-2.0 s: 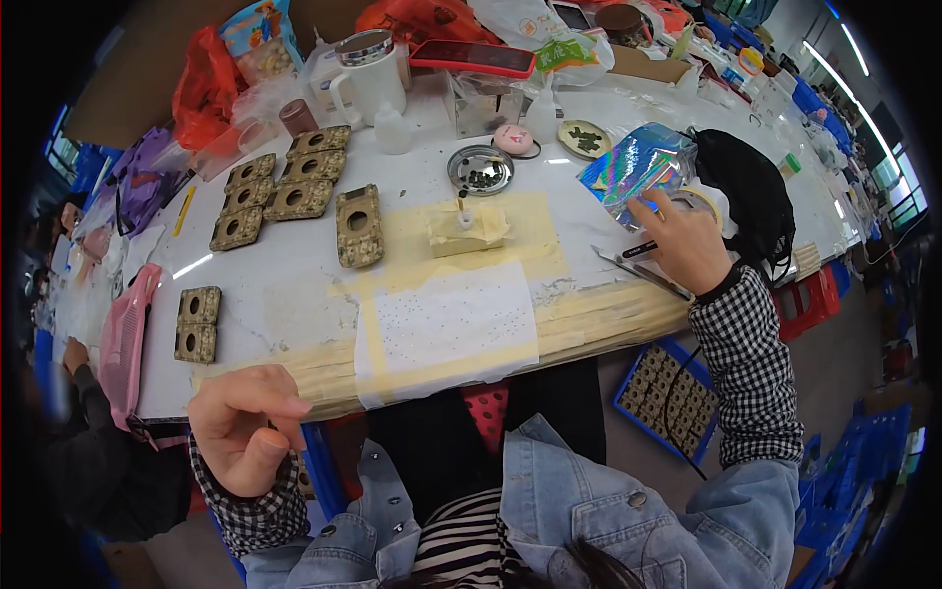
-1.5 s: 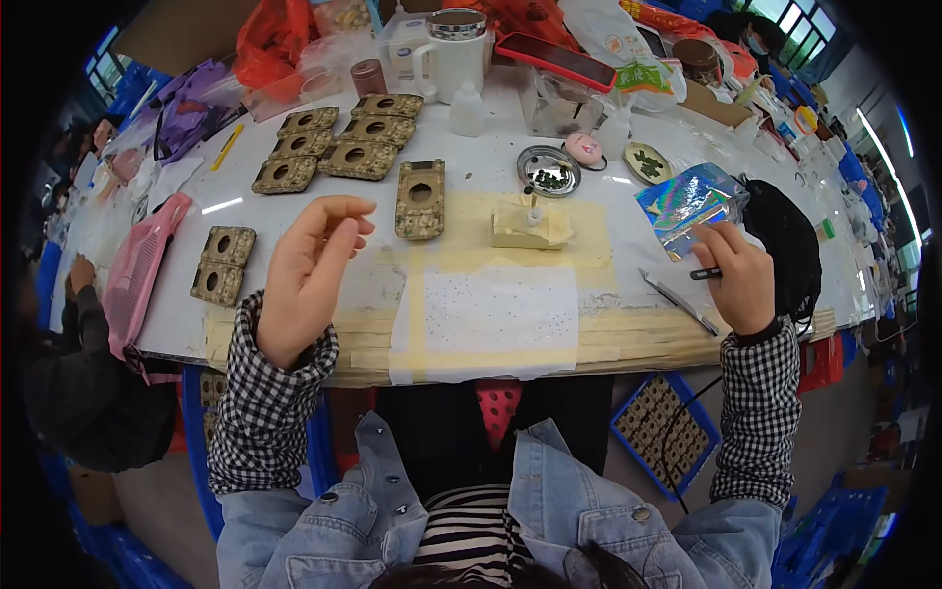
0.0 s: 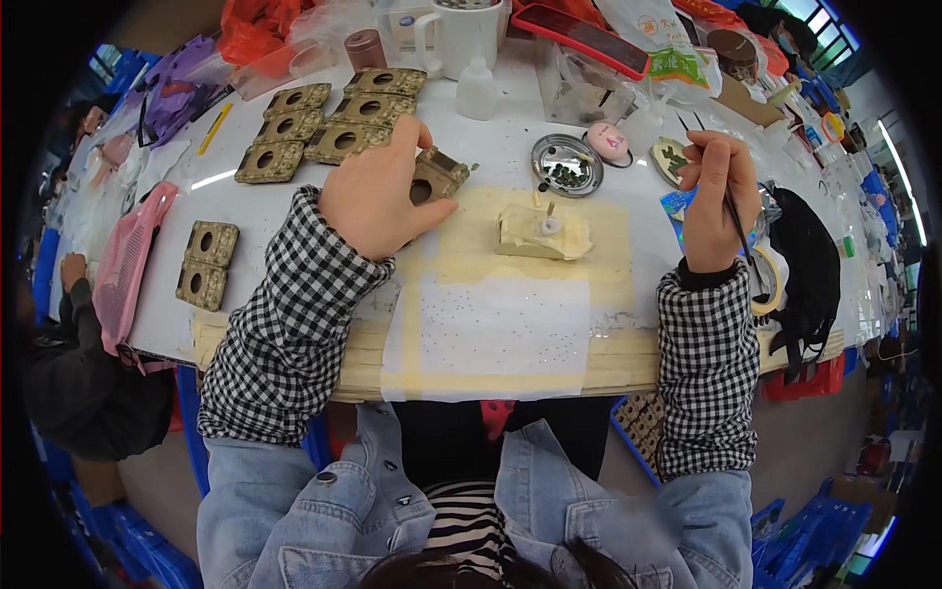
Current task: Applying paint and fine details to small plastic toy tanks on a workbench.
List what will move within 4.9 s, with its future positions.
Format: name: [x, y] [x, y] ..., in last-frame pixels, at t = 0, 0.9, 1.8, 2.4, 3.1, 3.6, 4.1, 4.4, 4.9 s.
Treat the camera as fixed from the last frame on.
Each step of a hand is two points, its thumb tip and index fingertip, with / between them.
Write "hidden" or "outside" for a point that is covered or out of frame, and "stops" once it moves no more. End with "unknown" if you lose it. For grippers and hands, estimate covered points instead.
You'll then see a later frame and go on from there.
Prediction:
camouflage toy tank hull: [433, 180] [425, 143] [432, 154] [437, 164] [430, 166] [439, 174] [449, 168] [459, 170] [461, 168]
black tweezers: [732, 209] [726, 183] [663, 197] [717, 182] [795, 212] [851, 243] [637, 213] [638, 222] [623, 233]
left hand: [444, 201]/[415, 147] [462, 128]/[448, 111] [420, 147]/[435, 132] [423, 158]/[437, 142] [406, 149]/[430, 138] [426, 163]/[439, 148] [434, 163]/[448, 147] [445, 165]/[455, 147] [446, 161]/[459, 148]
right hand: [713, 143]/[693, 137] [703, 128]/[689, 132] [617, 154]/[630, 143] [697, 121]/[673, 114] [842, 122]/[807, 110] [843, 156]/[809, 134] [580, 172]/[594, 167] [590, 191]/[588, 181] [574, 220]/[579, 194]

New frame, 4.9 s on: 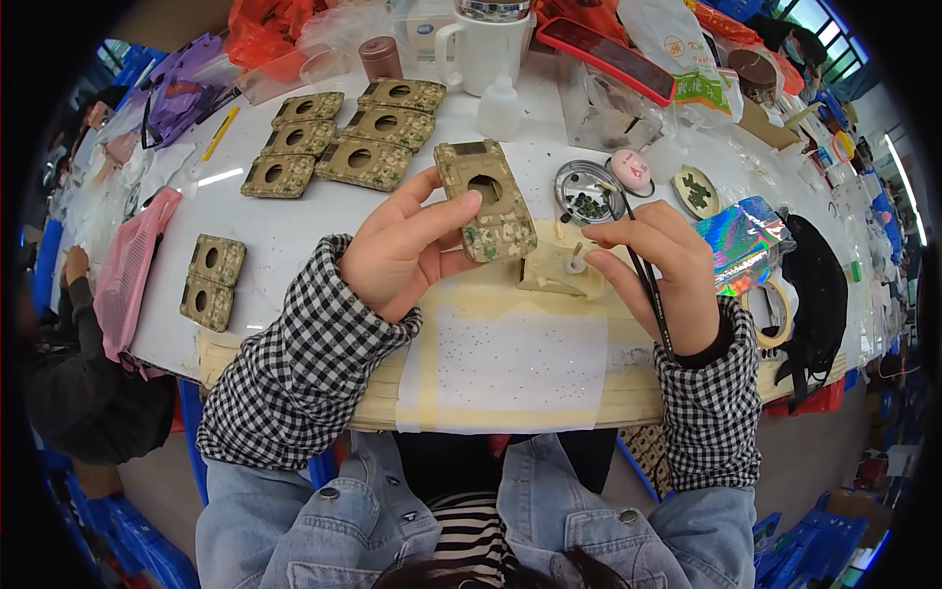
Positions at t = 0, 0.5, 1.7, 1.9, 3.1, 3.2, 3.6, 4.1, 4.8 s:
camouflage toy tank hull: [486, 200] [486, 200] [483, 201] [485, 201] [490, 201] [499, 212] [524, 235] [507, 218] [482, 194]
black tweezers: [646, 274] [633, 274] [637, 265] [640, 266] [705, 260] [709, 261] [660, 267] [650, 264] [691, 259]
thin needle applicator with yellowish handle: [577, 252] [577, 253] [582, 247] [586, 248] [637, 227] [644, 223] [594, 227] [579, 228] [626, 222]
left hand: [471, 193]/[482, 174] [465, 188]/[484, 173] [460, 182]/[472, 162] [461, 183]/[476, 165] [461, 184]/[483, 169] [465, 188]/[495, 176] [483, 204]/[519, 195] unknown
right hand: [598, 257]/[605, 232] [588, 261]/[597, 239] [600, 254]/[608, 245] [604, 254]/[613, 246] [652, 225]/[654, 215] [660, 224]/[653, 202] [604, 229]/[590, 213] [589, 227]/[580, 214] [644, 212]/[649, 215]

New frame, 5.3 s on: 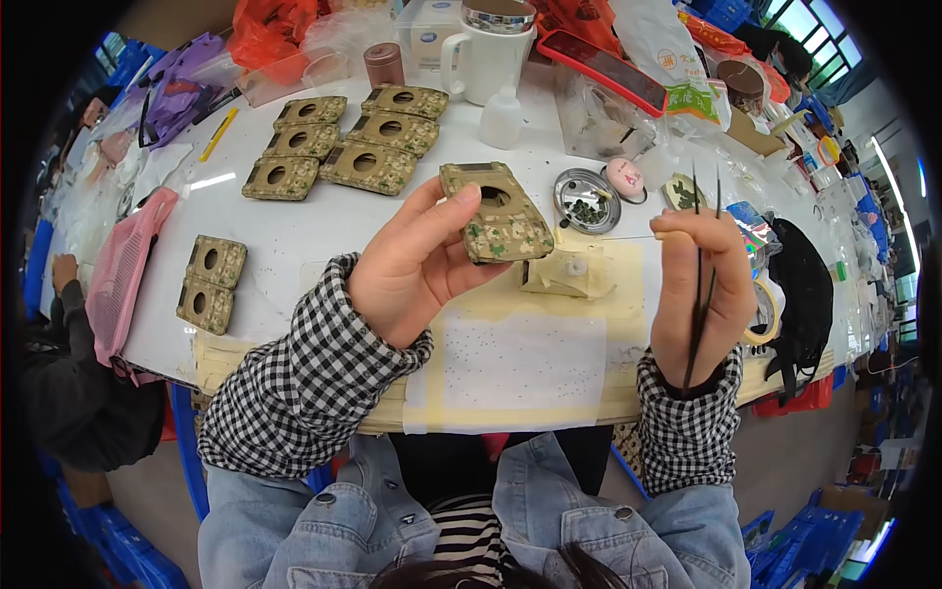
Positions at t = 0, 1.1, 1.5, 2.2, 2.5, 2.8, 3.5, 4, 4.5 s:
camouflage toy tank hull: [497, 211] [521, 236] [528, 244] [481, 196] [482, 197] [481, 200] [475, 202] [477, 202] hidden
black tweezers: [704, 280] [642, 282] [672, 276] [640, 286] [664, 358] [651, 373] [647, 360] stops
thin needle applicator with yellowish handle: [653, 237] [583, 245] [616, 240] hidden hidden hidden hidden hidden hidden
right hand: [655, 235]/[661, 226] [586, 244]/[586, 236] [630, 234]/[620, 218] [595, 268]/[613, 222] [638, 371]/[657, 296] [614, 378]/[611, 359] [610, 365]/[607, 363] stops

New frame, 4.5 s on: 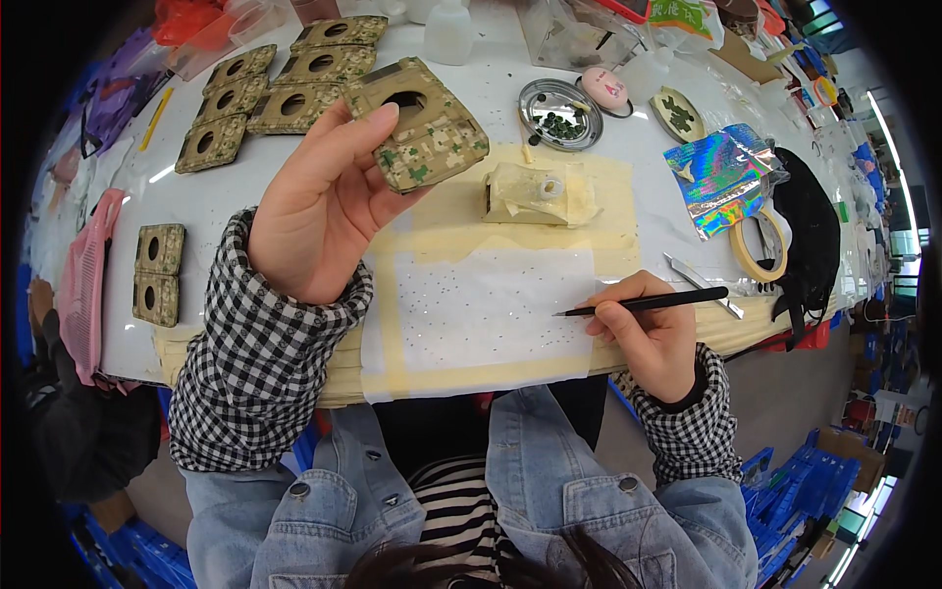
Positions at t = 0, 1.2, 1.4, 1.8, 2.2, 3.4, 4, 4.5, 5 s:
camouflage toy tank hull: hidden [427, 124] [438, 128] [460, 146] stops
black tweezers: [645, 302] [681, 283] [736, 231] [652, 153] [638, 162] [631, 159] [633, 157] hidden hidden
right hand: [601, 308]/[596, 308] [644, 281]/[637, 282] [685, 227]/[675, 209] [550, 166]/[540, 144] [539, 175]/[522, 156] [532, 171]/[522, 150] [532, 170]/[523, 149] unknown

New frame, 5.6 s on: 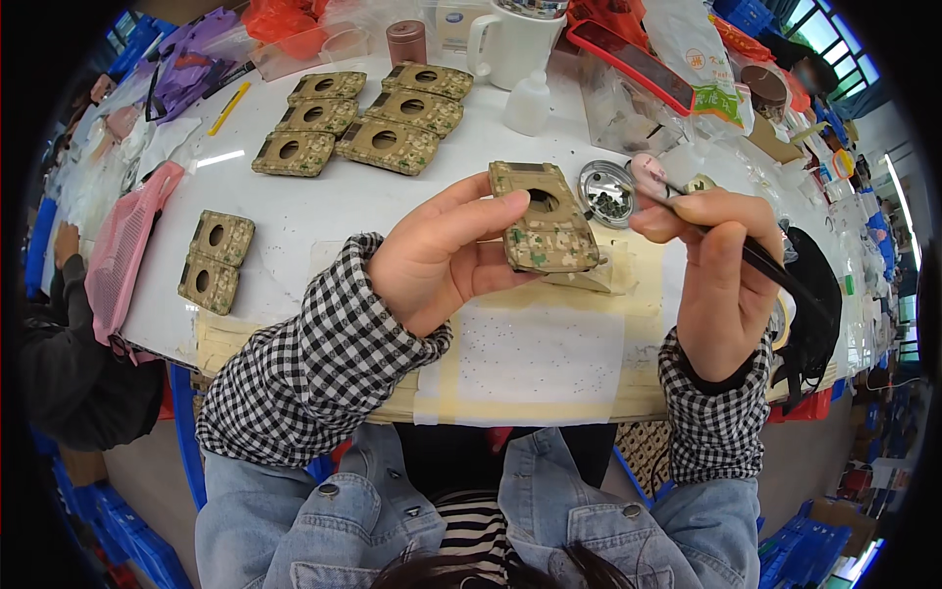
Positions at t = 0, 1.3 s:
camouflage toy tank hull: [542, 215] [549, 234]
black tweezers: [729, 239] [697, 274]
right hand: [696, 231]/[679, 206] [645, 238]/[646, 220]

